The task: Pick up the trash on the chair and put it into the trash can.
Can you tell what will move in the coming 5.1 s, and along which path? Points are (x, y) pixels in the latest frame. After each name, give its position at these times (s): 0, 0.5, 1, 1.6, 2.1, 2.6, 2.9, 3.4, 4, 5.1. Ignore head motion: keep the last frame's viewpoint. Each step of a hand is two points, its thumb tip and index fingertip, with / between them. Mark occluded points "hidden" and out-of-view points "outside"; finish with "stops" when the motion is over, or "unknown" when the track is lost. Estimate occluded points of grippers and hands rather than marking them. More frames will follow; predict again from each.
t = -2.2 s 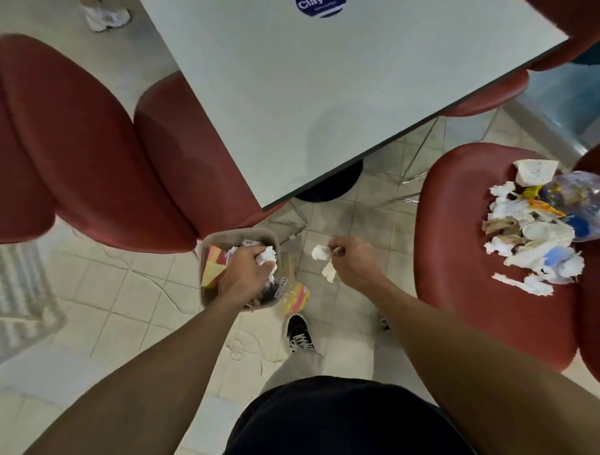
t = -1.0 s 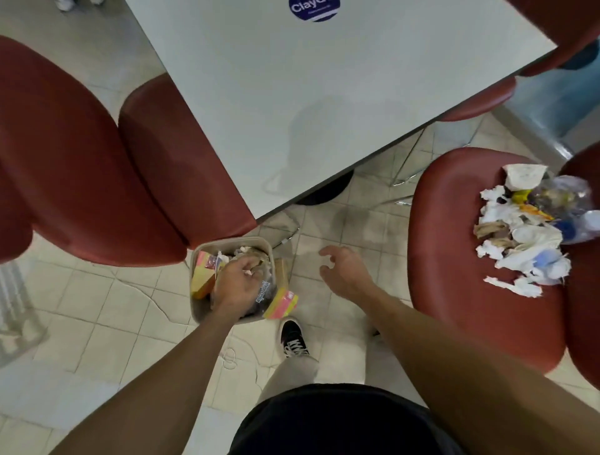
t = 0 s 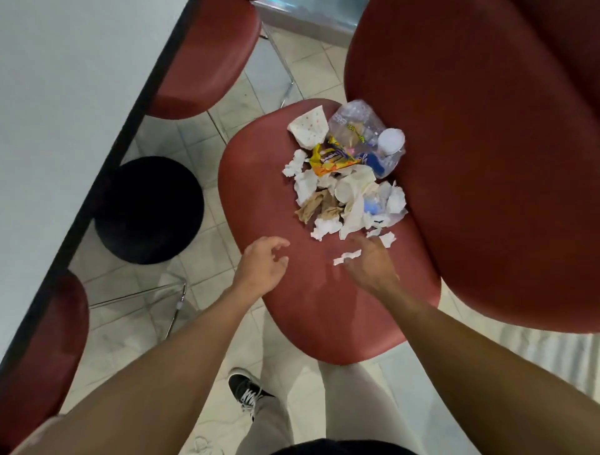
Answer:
crumpled white tissue ball: (325, 228) (329, 226) (318, 243) (280, 282) (166, 360) outside outside outside outside outside
long twisted white tissue: (352, 220) (346, 227) (349, 240) (331, 260) (223, 323) (109, 405) (60, 448) (64, 439) stops
crumpled brown paper napkin: (319, 206) (319, 206) (319, 206) (319, 206) (319, 206) (319, 206) (319, 206) (319, 206) (319, 206) (325, 220)
left hand: (287, 258)/(290, 245) (317, 236)/(333, 221) (308, 247)/(320, 239) (269, 300)/(278, 286) (141, 421)/(145, 399) outside outside outside outside (326, 230)/(329, 206)
right hand: (346, 260)/(347, 239) (356, 230)/(343, 208) (358, 240)/(348, 234) (336, 280)/(326, 269) (204, 395)/(189, 378) outside outside outside outside/(99, 423) (377, 211)/(373, 183)

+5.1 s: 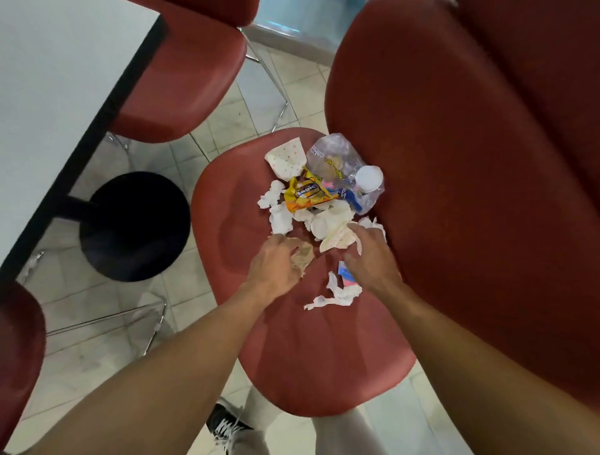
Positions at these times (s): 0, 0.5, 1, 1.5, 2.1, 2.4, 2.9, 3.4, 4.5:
crumpled brown paper napkin: (301, 255) (301, 265) (275, 268) (196, 342) outside outside outside outside outside
flattened dotted paper cup: (339, 238) (336, 245) (321, 255) (246, 327) (101, 419) outside outside stops
left hand: (297, 270)/(303, 244) (294, 266)/(302, 258) (269, 282)/(276, 276) (175, 381)/(175, 371) outside outside outside outside (318, 318)/(341, 292)
right hand: (351, 254)/(349, 223) (348, 241)/(343, 232) (331, 255)/(329, 252) (239, 360)/(244, 369) outside outside outside outside (371, 298)/(368, 270)

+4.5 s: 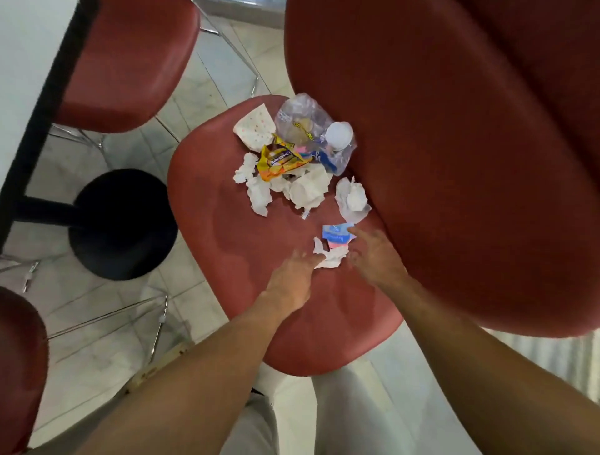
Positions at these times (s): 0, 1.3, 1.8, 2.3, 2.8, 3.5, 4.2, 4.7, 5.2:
torn white tissue strip: (329, 255) (262, 295) (211, 329) (68, 443) outside outside outside hidden hidden
blue and pink wrapper: (337, 235) (335, 243) (282, 282) (160, 363) outside outside outside outside hidden
left hand: (305, 281)/(325, 254) (261, 299)/(261, 289) (212, 331)/(211, 338) (63, 451)/(70, 449) outside outside outside outside (184, 330)/(186, 308)
right hand: (354, 254)/(349, 227) (345, 256)/(346, 249) (279, 294)/(288, 314) (110, 407)/(129, 411) outside outside outside outside/(18, 437) (231, 309)/(250, 264)

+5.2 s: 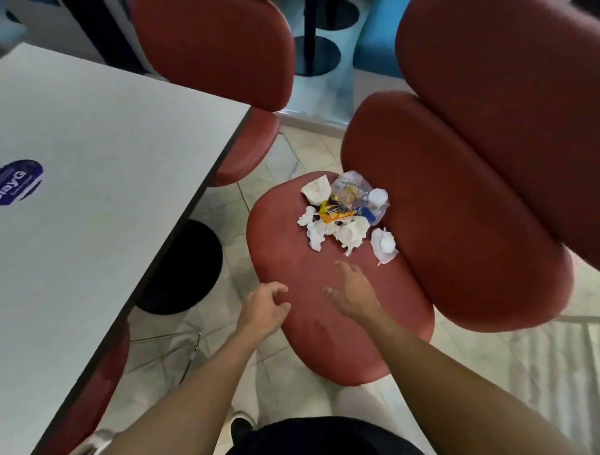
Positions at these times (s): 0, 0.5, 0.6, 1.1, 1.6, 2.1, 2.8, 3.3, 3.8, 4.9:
crushed white paper cup: (352, 232) (352, 232) (352, 232) (358, 231) (345, 243) (279, 307) outside outside outside outside
small white plastic cup: (378, 198) (378, 198) (378, 198) (374, 201) (375, 227) (323, 294) (183, 431) outside stops
left hand: (288, 304)/(288, 290) (350, 244)/(349, 232) (355, 242)/(350, 226) (357, 239)/(352, 221) (349, 253)/(338, 240) (288, 322)/(275, 312) outside outside (172, 431)/(161, 419) (359, 249)/(364, 230)
right hand: (324, 289)/(334, 262) (380, 228)/(385, 214) (382, 214)/(390, 198) (371, 203)/(379, 191) (370, 225)/(383, 219) (320, 304)/(329, 286) outside/(161, 433) outside (200, 390)/(204, 361) (379, 247)/(378, 229)

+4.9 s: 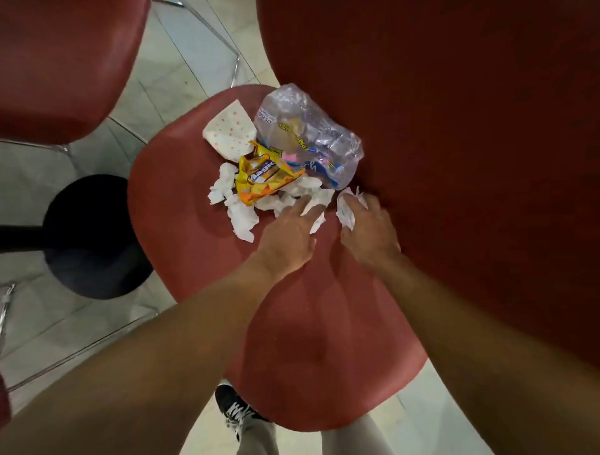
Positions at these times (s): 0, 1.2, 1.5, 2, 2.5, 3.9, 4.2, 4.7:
thin crumpled white napkin: (350, 207) (297, 330) (215, 426) outside outside hidden outside outside
crumpled white tissue wad: (317, 202) (229, 325) (104, 439) outside outside outside stops
left hand: (313, 237)/(321, 200) (216, 349)/(222, 329) outside/(89, 451) outside outside outside outside outside
right hand: (347, 228)/(345, 192) (299, 356)/(294, 338) outside outside outside outside outside outside

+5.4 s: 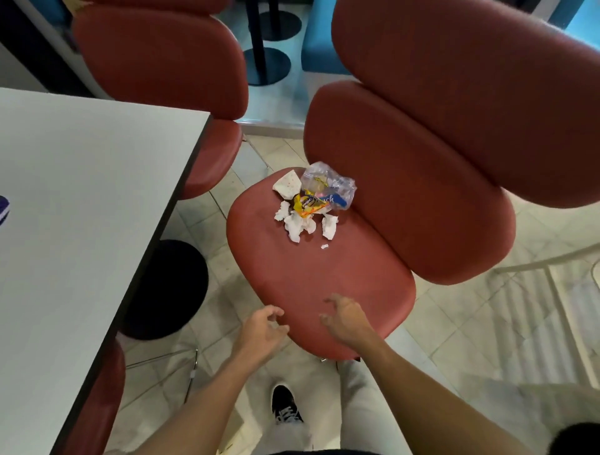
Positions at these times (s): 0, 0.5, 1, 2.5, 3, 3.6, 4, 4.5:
ragged white tissue: (295, 226) (295, 226) (296, 223) (255, 351) (196, 443) outside outside outside
small folded white tissue: (329, 226) (329, 226) (329, 225) (301, 331) (247, 395) outside outside outside
left hand: (287, 323)/(285, 312) (308, 238)/(302, 233) (294, 237)/(307, 218) (250, 368)/(253, 355) outside/(193, 443) outside outside outside
right hand: (321, 316)/(324, 300) (337, 236)/(333, 224) (328, 243)/(322, 226) (307, 349)/(306, 343) (256, 411)/(256, 406) outside outside outside

